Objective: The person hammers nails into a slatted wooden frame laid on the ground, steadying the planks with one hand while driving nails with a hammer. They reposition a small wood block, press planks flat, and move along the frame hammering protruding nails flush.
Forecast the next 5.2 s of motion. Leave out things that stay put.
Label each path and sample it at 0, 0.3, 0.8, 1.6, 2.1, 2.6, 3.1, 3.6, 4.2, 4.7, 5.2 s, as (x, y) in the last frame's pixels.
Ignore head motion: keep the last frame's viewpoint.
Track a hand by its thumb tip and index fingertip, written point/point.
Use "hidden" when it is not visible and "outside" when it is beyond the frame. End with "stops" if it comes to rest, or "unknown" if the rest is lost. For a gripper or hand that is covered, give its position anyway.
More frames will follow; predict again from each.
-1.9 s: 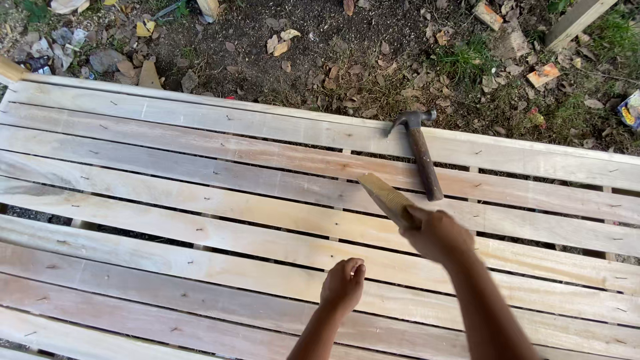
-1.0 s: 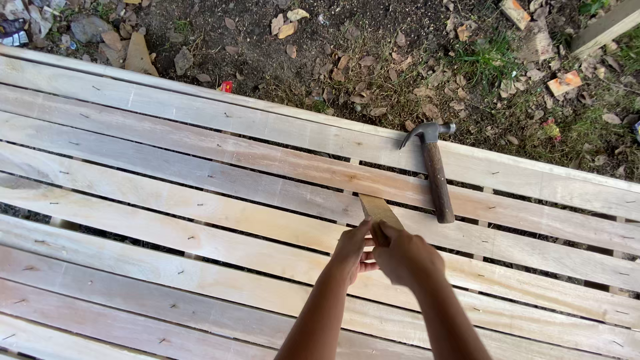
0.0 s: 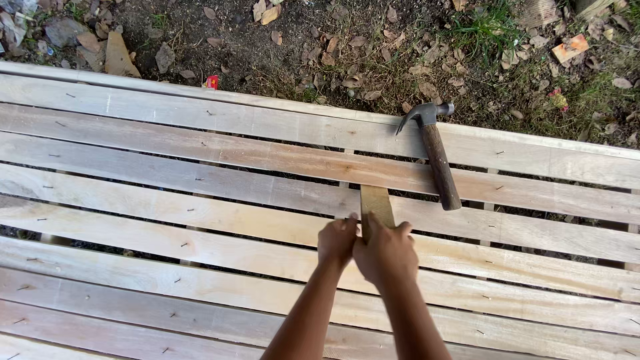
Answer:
small flat wood block: (379, 220) (376, 236) (380, 264) (377, 277) stops
left hand: (356, 215)/(356, 234) (339, 220)/(328, 213) (330, 220)/(320, 198) (346, 192)/(325, 148) (344, 202)/(324, 160) (344, 203)/(323, 164) (322, 192)/(319, 165) (318, 203)/(308, 174) (327, 203)/(311, 171) (327, 203)/(316, 174) (328, 200)/(321, 172)
right hand: (360, 244)/(373, 215) (359, 259)/(378, 232) (369, 313)/(390, 277) (354, 191)/(381, 154) (359, 202)/(379, 167) (360, 203)/(377, 172) (356, 208)/(373, 175) (359, 204)/(375, 173) stops

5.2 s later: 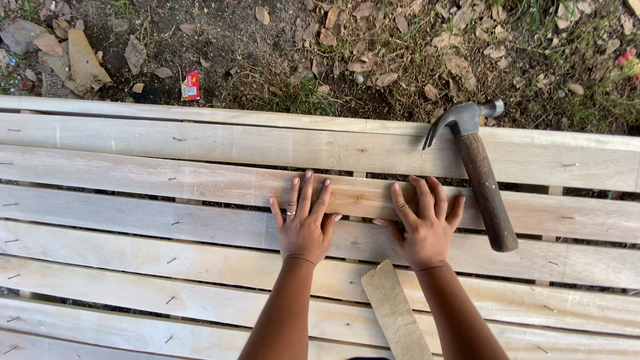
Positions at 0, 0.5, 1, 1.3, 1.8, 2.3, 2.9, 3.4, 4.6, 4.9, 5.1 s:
claw hammer with wooden handle: (479, 168) (478, 166) (425, 248) (417, 246) (435, 258) (423, 267) (451, 264) (428, 255) (496, 182) stops
left hand: (339, 213)/(329, 181) (331, 210)/(318, 178) (337, 208)/(324, 175) (340, 205)/(327, 173) (340, 205)/(329, 172) (336, 207)/(325, 174) (336, 206)/(325, 174) (334, 211)/(326, 177) (328, 211)/(320, 178) (321, 234)/(302, 204) (325, 248)/(306, 216)
right hand: (378, 218)/(392, 185) (444, 195)/(491, 172) (430, 278)/(419, 275) (425, 272)/(421, 281) (438, 277)/(432, 286) (416, 281)/(418, 272) (435, 283)/(434, 282) (421, 279)/(431, 283) (380, 249)/(396, 221) (381, 243)/(396, 215) (381, 240)/(396, 213)

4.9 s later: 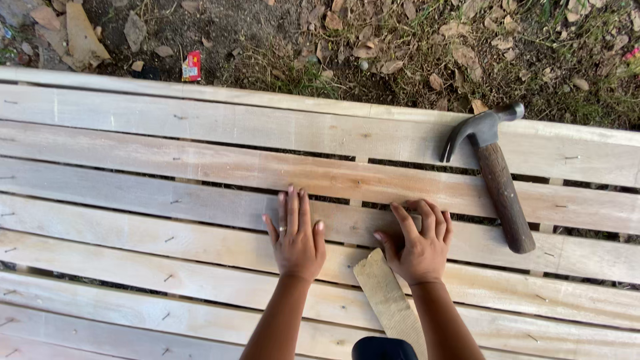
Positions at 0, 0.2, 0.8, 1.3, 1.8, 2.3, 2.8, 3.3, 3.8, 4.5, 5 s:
small flat wood block: (396, 314) (396, 314) (400, 301) (422, 301) (421, 311) (409, 314) (392, 317) (378, 308) (390, 308) (431, 310) (429, 348)
left hand: (319, 221)/(301, 190) (323, 235)/(305, 203) (326, 216)/(310, 182) (329, 236)/(314, 202) (372, 268)/(372, 258) (375, 269)/(376, 267) (359, 256)/(364, 258) (329, 258)/(321, 247) (333, 256)/(320, 243) (335, 252)/(317, 223) (342, 219)/(325, 169)
right hand: (379, 232)/(395, 205) (378, 229)/(395, 202) (410, 343)/(442, 306) (451, 309)/(459, 292) (431, 308)/(433, 270) (396, 330)/(414, 285) (392, 289)/(396, 281) (363, 324)/(387, 284) (370, 312)/(391, 271) (431, 348)/(445, 306) (370, 227)/(390, 179)

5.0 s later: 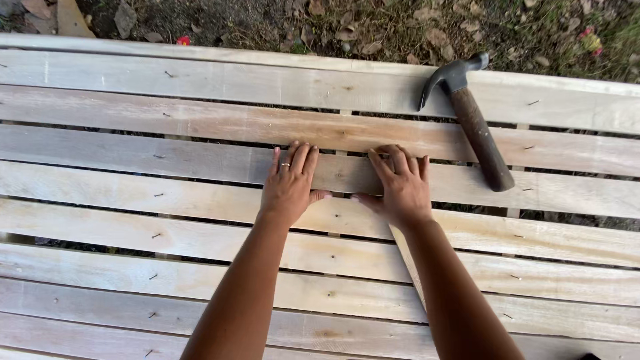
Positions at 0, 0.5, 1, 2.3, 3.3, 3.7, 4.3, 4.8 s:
claw hammer with wooden handle: (472, 118) (472, 118) (472, 118) (421, 211) (391, 199) (381, 181) (439, 244) (488, 185)
left hand: (330, 195)/(313, 145) (333, 198)/(314, 150) (334, 197)/(315, 147) (317, 162)/(297, 131) (316, 176)/(313, 145) (312, 182)/(313, 153) (311, 178)/(311, 151) (305, 184)/(299, 153)
right hand: (358, 198)/(375, 149) (354, 198)/(375, 154) (353, 198)/(372, 155) (421, 257)/(402, 254) (393, 226)/(382, 243) (378, 204)/(377, 223) (415, 268)/(414, 274) (463, 235)/(500, 207)

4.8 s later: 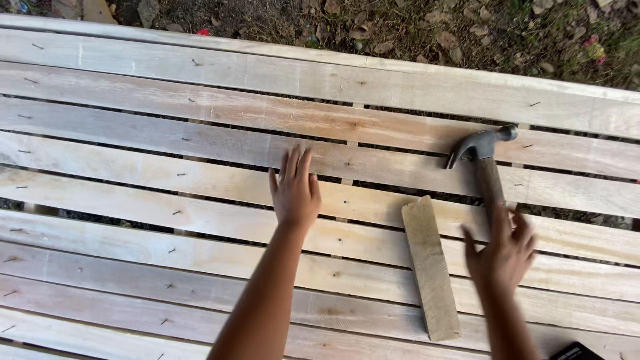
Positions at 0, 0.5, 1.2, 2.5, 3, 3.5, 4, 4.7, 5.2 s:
claw hammer with wooden handle: (489, 182) (489, 182) (489, 182) (489, 182) (489, 182) (453, 268) (425, 240) (475, 175) (475, 175)
small flat wood block: (430, 268) (383, 276) (377, 267) (379, 269) (413, 311) stops
left hand: (314, 175)/(309, 145) (330, 262)/(318, 238) (327, 255)/(322, 238) (314, 233)/(306, 195) (329, 198)/(312, 166) (329, 200)/(314, 169) (328, 209)/(310, 174) (330, 220)/(325, 177) (330, 220)/(321, 177)
right hand: (462, 230)/(499, 204) (397, 311)/(416, 269) (374, 264)/(394, 256) (366, 306)/(398, 269) (459, 203)/(521, 179) (431, 283)/(424, 263) (418, 256)/(421, 258) (376, 224)/(388, 186) (372, 223)/(390, 190)

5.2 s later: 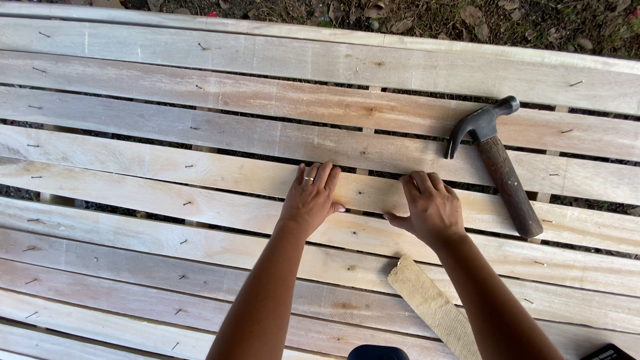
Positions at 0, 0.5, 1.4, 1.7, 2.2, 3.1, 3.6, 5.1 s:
claw hammer with wooden handle: (502, 164) (502, 164) (430, 240) (422, 212) (451, 182) (400, 160) (439, 89) (458, 170)
left hand: (344, 211)/(334, 167) (348, 226)/(327, 186) (324, 190)/(314, 160) (322, 195)/(314, 163) (349, 163)/(338, 119) (342, 161)/(335, 124) (347, 142)/(341, 103) (339, 185)/(325, 153)
right hand: (387, 215)/(407, 180) (378, 249)/(393, 200) (421, 259)/(412, 255) (419, 235)/(412, 251) (436, 200)/(430, 215) (400, 190)/(411, 202) (423, 129)/(425, 142) (441, 206)/(430, 218)

